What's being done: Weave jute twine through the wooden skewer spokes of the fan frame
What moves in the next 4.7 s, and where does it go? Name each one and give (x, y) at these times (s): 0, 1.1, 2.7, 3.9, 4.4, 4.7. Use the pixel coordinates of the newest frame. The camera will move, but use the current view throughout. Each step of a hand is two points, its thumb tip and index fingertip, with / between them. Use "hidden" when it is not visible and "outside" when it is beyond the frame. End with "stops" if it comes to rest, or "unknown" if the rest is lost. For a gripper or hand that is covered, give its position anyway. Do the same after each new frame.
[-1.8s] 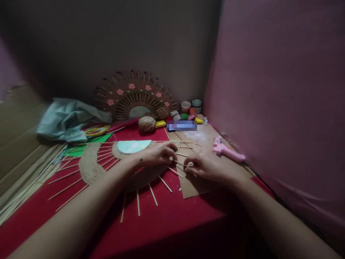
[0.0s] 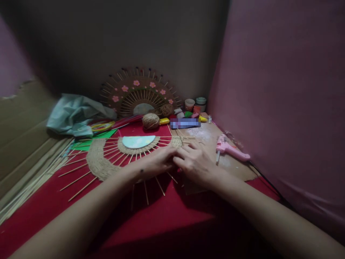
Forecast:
jute twine strand: (179, 144) (161, 138) (155, 147) (159, 106) (153, 109) (160, 141)
left hand: (178, 163)/(180, 162) (160, 143)/(156, 151) (156, 167)/(151, 172) (169, 188)/(164, 187) (167, 186)/(165, 187) (166, 186)/(165, 187)
right hand: (176, 163)/(177, 163) (182, 149)/(181, 135) (169, 158)/(163, 159) (165, 31)/(151, 40) (165, 9)/(146, 31) (167, 115)/(161, 117)

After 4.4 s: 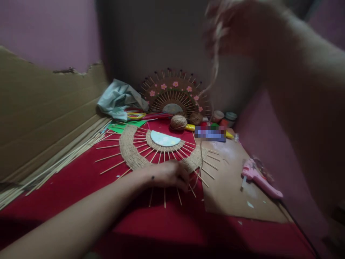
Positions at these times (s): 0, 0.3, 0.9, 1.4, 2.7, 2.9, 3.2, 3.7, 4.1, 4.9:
woven skewer fan frame: (161, 154) (161, 155) (163, 155) (163, 156) (167, 160) (167, 161) (167, 160) (167, 161) stops
jute twine strand: (201, 115) (191, 146) (177, 149) (177, 152) (183, 186) (181, 188) (175, 187) (176, 192) (164, 171) (156, 172)
left hand: (189, 194)/(186, 194) (189, 193)/(187, 194) (181, 180)/(181, 180) (179, 182)/(178, 184) (175, 217)/(166, 225) (175, 224)/(169, 232) (171, 228)/(168, 238) (172, 229)/(171, 238) (158, 184)/(153, 190) (145, 177)/(144, 178)
right hand: (246, 26)/(219, 43) (211, 125)/(205, 125) (203, 171)/(202, 172) (199, 177)/(194, 176) (192, 189)/(188, 192) (187, 189)/(185, 195) (174, 201)/(177, 199) (178, 197)/(176, 195) (180, 194)/(178, 197) (186, 183)/(180, 185)

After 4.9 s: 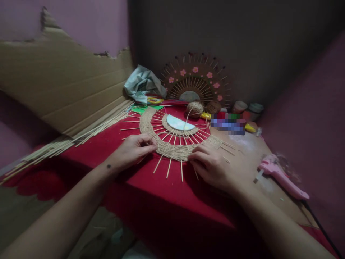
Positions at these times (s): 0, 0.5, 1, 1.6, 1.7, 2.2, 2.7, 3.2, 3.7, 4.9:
jute twine strand: (167, 146) (158, 152) (156, 154) (156, 148) (158, 147) (151, 151) (150, 150) (146, 150) (134, 141) (147, 131)
left hand: (158, 148)/(157, 150) (153, 167)/(150, 171) (147, 172)/(146, 177) (146, 150)/(147, 153) (147, 149)/(148, 151) (142, 145)/(142, 145) (142, 144)/(141, 143) (135, 142)/(134, 144) (126, 148)/(127, 150) (137, 133)/(139, 135)
right hand: (194, 160)/(188, 161) (162, 162)/(164, 166) (158, 167)/(161, 168) (159, 165)/(162, 166) (160, 162)/(160, 164) (163, 160)/(160, 161) (164, 161)/(158, 155) (167, 156)/(158, 153) (140, 145)/(142, 148) (147, 149)/(145, 151)

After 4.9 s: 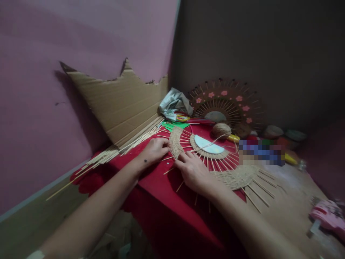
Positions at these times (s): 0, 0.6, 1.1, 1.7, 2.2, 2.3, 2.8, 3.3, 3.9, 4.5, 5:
jute twine strand: (178, 147) (168, 149) (164, 152) (161, 154) (159, 151) (159, 151) (179, 145) (176, 142) (171, 136) (164, 147) (159, 144)
left hand: (169, 149)/(170, 151) (161, 145)/(160, 144) (156, 146)/(156, 149) (151, 148)/(153, 150) (152, 146)/(154, 148) (152, 146)/(153, 148) (168, 144)/(168, 146) (167, 140)/(166, 142) (164, 140)/(162, 141) (161, 142)/(161, 143) (154, 141)/(153, 144)
right hand: (178, 166)/(176, 168) (184, 166)/(176, 156) (183, 166)/(175, 156) (177, 157)/(169, 153) (168, 150)/(168, 151) (168, 149)/(168, 151) (170, 157)/(169, 160) (173, 166)/(172, 167) (168, 153)/(165, 154) (169, 150)/(164, 152) (167, 150)/(165, 152)

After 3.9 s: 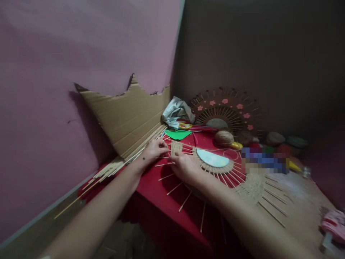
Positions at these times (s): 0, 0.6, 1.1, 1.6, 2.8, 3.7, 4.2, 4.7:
jute twine strand: (176, 146) (169, 157) (164, 154) (164, 151) (170, 147) (166, 143) stops
left hand: (169, 150)/(168, 151) (166, 151)/(166, 152) (160, 151)/(158, 154) (159, 148)/(159, 150) (169, 143)/(168, 144) (163, 141)/(165, 142) (162, 137)/(163, 141) (163, 137)/(163, 141)
right hand: (174, 163)/(171, 164) (175, 161)/(170, 162) (172, 161)/(170, 162) (173, 160)/(171, 161) (174, 153)/(169, 152) (171, 145)/(169, 147) (171, 143)/(171, 143) (172, 143)/(172, 144)

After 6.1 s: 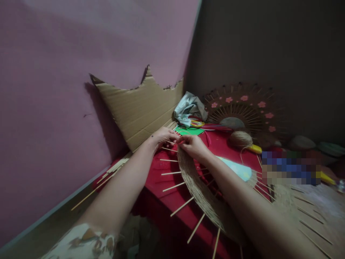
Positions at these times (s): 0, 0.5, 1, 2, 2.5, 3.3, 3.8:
woven skewer fan frame: (224, 184) (232, 181) (234, 184) (234, 185) (235, 183) (233, 180) (228, 178)
jute twine strand: (178, 139) (180, 135) (182, 135) (184, 142) (186, 142) (185, 140) (188, 139)
left hand: (181, 139)/(178, 139) (175, 134)/(174, 133) (179, 132)/(176, 132) (179, 145)/(176, 145) (182, 148)/(180, 149) (180, 147)/(177, 150) (185, 147)/(180, 153)
right hand: (181, 145)/(176, 144) (186, 138)/(183, 138) (189, 140)/(186, 142) (191, 140)/(189, 140) (194, 137)/(192, 138) (194, 135)/(192, 136) (192, 134)/(189, 134)

